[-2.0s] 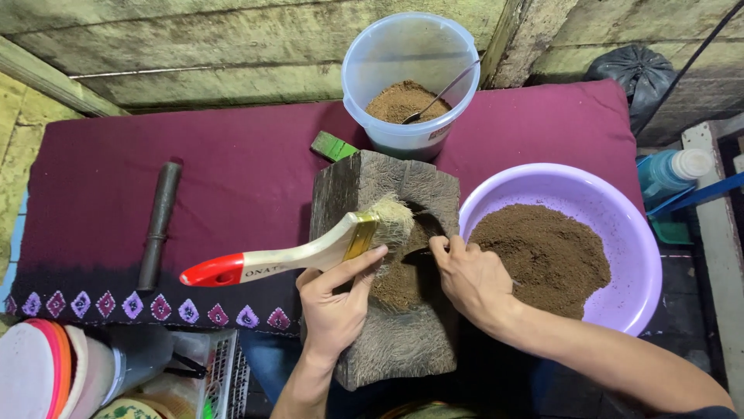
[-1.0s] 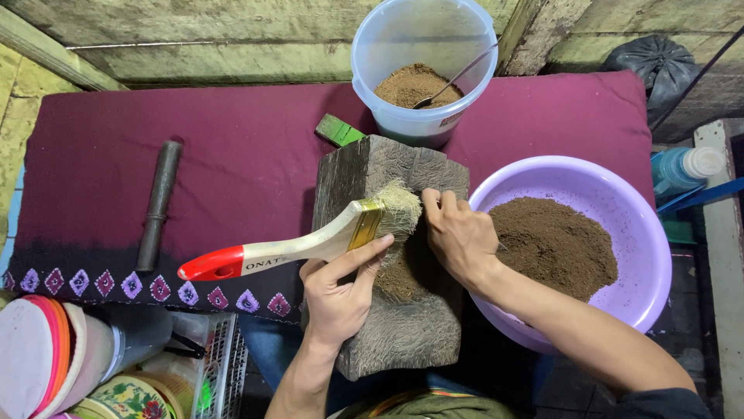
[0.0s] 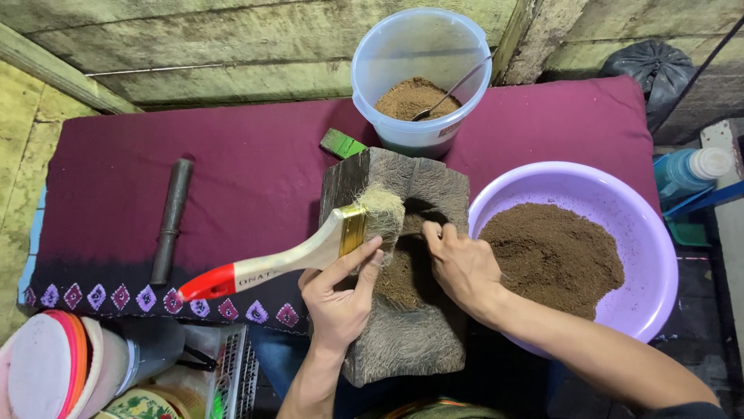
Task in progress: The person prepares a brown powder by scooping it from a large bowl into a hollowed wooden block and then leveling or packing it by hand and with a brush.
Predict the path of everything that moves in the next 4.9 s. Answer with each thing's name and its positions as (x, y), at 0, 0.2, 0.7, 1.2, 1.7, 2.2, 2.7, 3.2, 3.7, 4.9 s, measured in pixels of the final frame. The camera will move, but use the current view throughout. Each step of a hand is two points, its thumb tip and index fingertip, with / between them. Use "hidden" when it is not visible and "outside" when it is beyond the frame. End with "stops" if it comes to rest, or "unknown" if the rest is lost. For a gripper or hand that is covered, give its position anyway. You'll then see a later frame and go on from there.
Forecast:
paintbrush with red-tipped white handle: (306, 254) (304, 255) (302, 250) (301, 253) (300, 250) (300, 249) (298, 247) (299, 245) (298, 243) (298, 239)
metal spoon: (503, 277) (500, 275) (495, 269) (492, 281) (496, 285) (492, 282) (499, 280) (506, 277) (505, 286) (482, 269)
hollowed wooden block: (398, 267) (398, 267) (395, 267) (392, 270) (391, 266) (392, 268) (394, 266) (393, 264) (392, 263) (381, 258)
right hand: (439, 238)/(442, 235) (439, 231)/(436, 221) (433, 246)/(427, 241) (433, 261)/(421, 254) (432, 269)/(422, 259) (427, 269)/(415, 259) (427, 256)/(413, 245) (439, 255)/(426, 248) (436, 269)/(427, 262) (423, 256)/(407, 244)

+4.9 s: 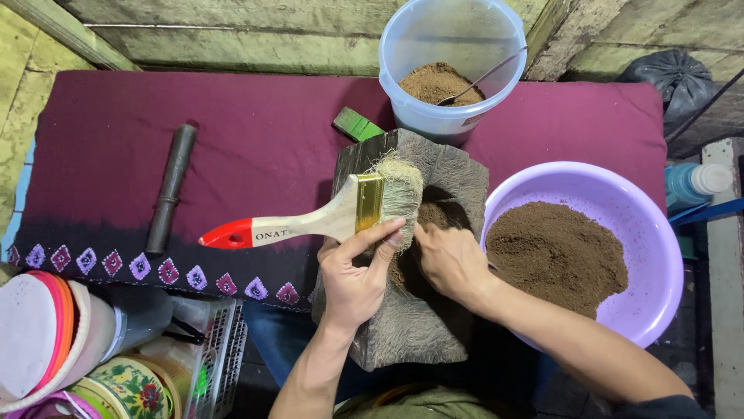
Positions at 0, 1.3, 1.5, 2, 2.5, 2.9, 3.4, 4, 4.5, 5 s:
metal spoon: (493, 267) (500, 276) (501, 278) (513, 296) hidden hidden hidden hidden (429, 200) (528, 300)
right hand: (434, 250)/(419, 236) (447, 245)/(434, 234) (444, 251)/(427, 240) (453, 267)/(435, 253) (445, 228)/(437, 215) (456, 270)/(445, 259) (451, 216)/(444, 205) (454, 270)/(447, 256) (451, 219)/(451, 209) (464, 268)/(455, 256)

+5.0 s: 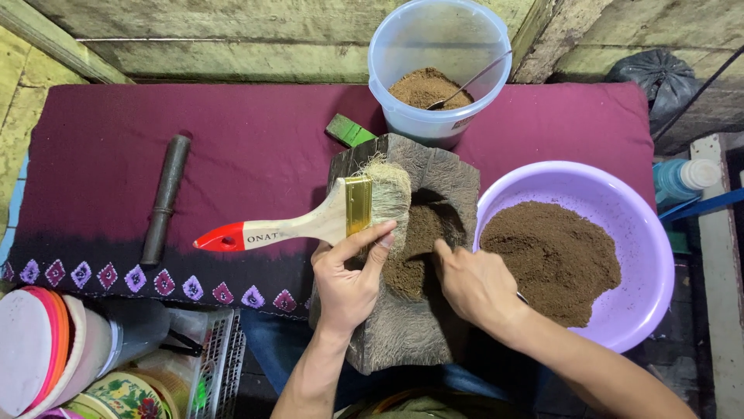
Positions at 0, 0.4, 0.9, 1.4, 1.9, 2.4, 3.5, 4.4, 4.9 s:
paintbrush with red-tipped white handle: (313, 223) (315, 225) (313, 221) (311, 221) (310, 220) (310, 219) (342, 237) (419, 247) (388, 238)
metal spoon: (520, 297) (424, 214) (430, 247) (418, 222) hidden hidden (440, 246) (543, 245) (471, 228)
hollowed wooden block: (400, 253) (401, 254) (400, 247) (398, 248) (395, 244) (398, 245) (407, 246) (423, 255) (420, 253)
left hand: (394, 234)/(397, 226) (398, 233)/(400, 226) (398, 232)/(399, 228) (396, 231)/(397, 226) (394, 231)/(394, 225) (395, 230)/(396, 225) (418, 247)/(419, 240) (455, 271)/(446, 226) (419, 243)/(446, 234)
right hand: (456, 267)/(447, 255) (456, 234)/(448, 224) (455, 263)/(452, 259) (445, 242)/(438, 233) (444, 263)/(439, 261) (444, 273)/(448, 273) (452, 252)/(456, 265) (557, 265)/(558, 242) (480, 244)/(465, 224)

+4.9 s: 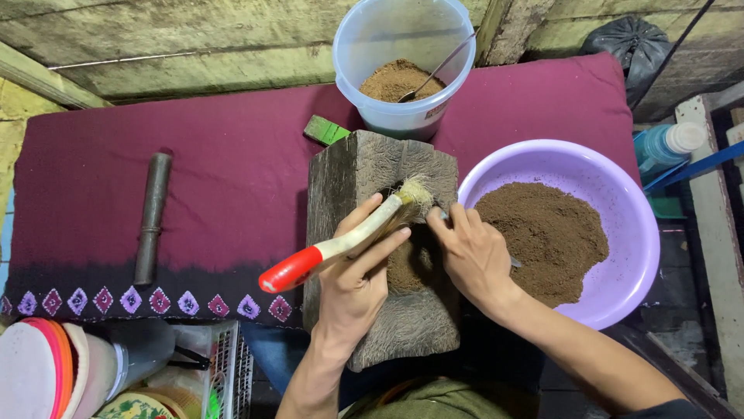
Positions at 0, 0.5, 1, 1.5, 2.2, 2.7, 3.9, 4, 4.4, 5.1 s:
paintbrush with red-tipped white handle: (351, 239) (329, 232) (328, 226) (327, 224) (325, 223) (327, 224) (322, 229) stops
metal spoon: (446, 218) (406, 241) (486, 262) (474, 245) (480, 237) hidden (474, 234) (462, 229) (401, 259) (398, 266)
hollowed wooden block: (385, 250) (380, 244) (370, 240) (360, 237) (364, 236) (362, 236) (355, 240) stops
left hand: (384, 240)/(406, 229) (376, 238)/(398, 223) (374, 235)/(391, 221) (366, 233)/(387, 221) (369, 233)/(388, 224) (368, 232)/(387, 222) (361, 229)/(377, 217) (360, 226)/(377, 214) (354, 225)/(374, 210) (357, 224)/(375, 207)
right hand: (456, 232)/(439, 214) (430, 251)/(418, 241) (423, 258)/(400, 248) (416, 243)/(409, 235) (416, 244)/(417, 244) (403, 231)/(417, 237) (407, 240)/(394, 228) (405, 239)/(395, 225) (426, 246)/(412, 242) (419, 248)/(407, 243)

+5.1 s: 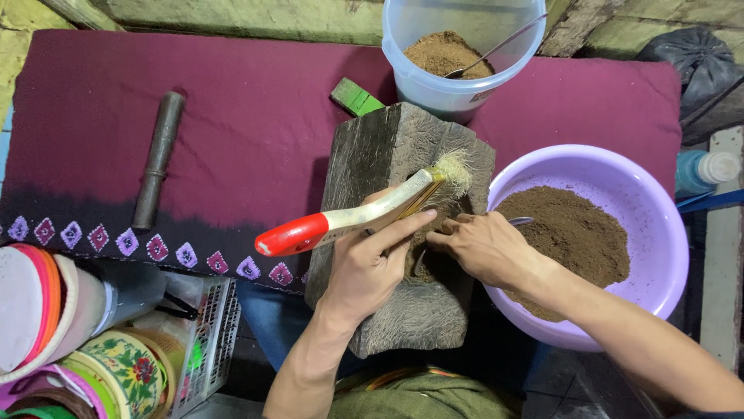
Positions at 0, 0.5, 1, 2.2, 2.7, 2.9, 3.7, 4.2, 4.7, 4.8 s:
paintbrush with red-tipped white handle: (374, 213) (370, 209) (377, 209) (379, 210) (377, 208) (378, 208) (383, 208) (392, 208) (404, 263) (474, 284)
metal spoon: (423, 256) (506, 218) (519, 220) (521, 221) (507, 227) (531, 237) (548, 247) (501, 239) (460, 232) (476, 225)
left hand: (409, 212)/(438, 197) (410, 209)/(441, 197) (411, 214)/(443, 200) (416, 214)/(449, 204) (415, 215)/(450, 205) (414, 214)/(449, 204) (415, 218)/(452, 208) (433, 224)/(454, 210) (458, 309)/(449, 264) (478, 324)/(443, 297)
right hand: (450, 242)/(435, 235) (441, 234)/(426, 222) (447, 231)/(437, 219) (456, 236)/(435, 229) (440, 235)/(428, 222) (454, 245)/(440, 238) (474, 245)/(458, 230) (452, 258)/(463, 263) (460, 246)/(476, 252) (481, 238)/(495, 246)

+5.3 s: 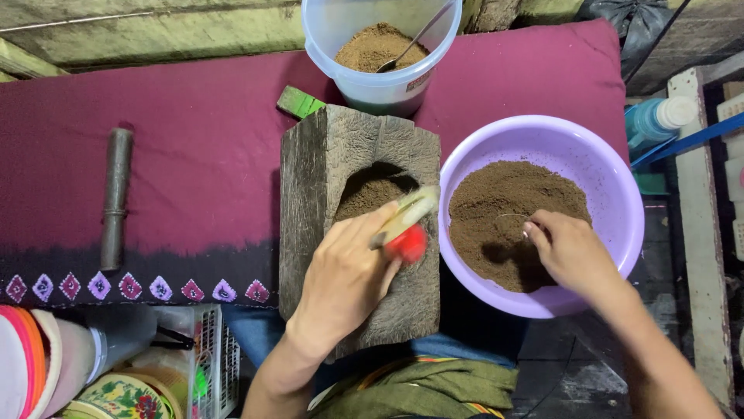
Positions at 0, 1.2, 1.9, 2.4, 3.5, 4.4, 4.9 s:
paintbrush with red-tipped white handle: (403, 221) (297, 223) (230, 242) (233, 237) (235, 233) (233, 235) (242, 235)
metal spoon: (518, 221) (398, 230) (384, 197) (383, 198) (381, 184) (390, 186) (403, 186)
hollowed wooden block: (363, 230) (345, 231) (342, 237) (338, 240) (332, 244) (339, 248) (339, 250)
left hand: (407, 251)/(403, 218) (341, 228)/(364, 208) (318, 209)/(318, 200) (315, 208)/(318, 199) (322, 208)/(322, 199) (325, 211)/(325, 203) (329, 214)/(329, 208)
right hand: (528, 226)/(535, 236) (430, 232)/(416, 225) (417, 210)/(405, 192) (416, 216)/(401, 197) (406, 204)/(393, 197) (418, 212)/(402, 200) (419, 202)/(413, 204)

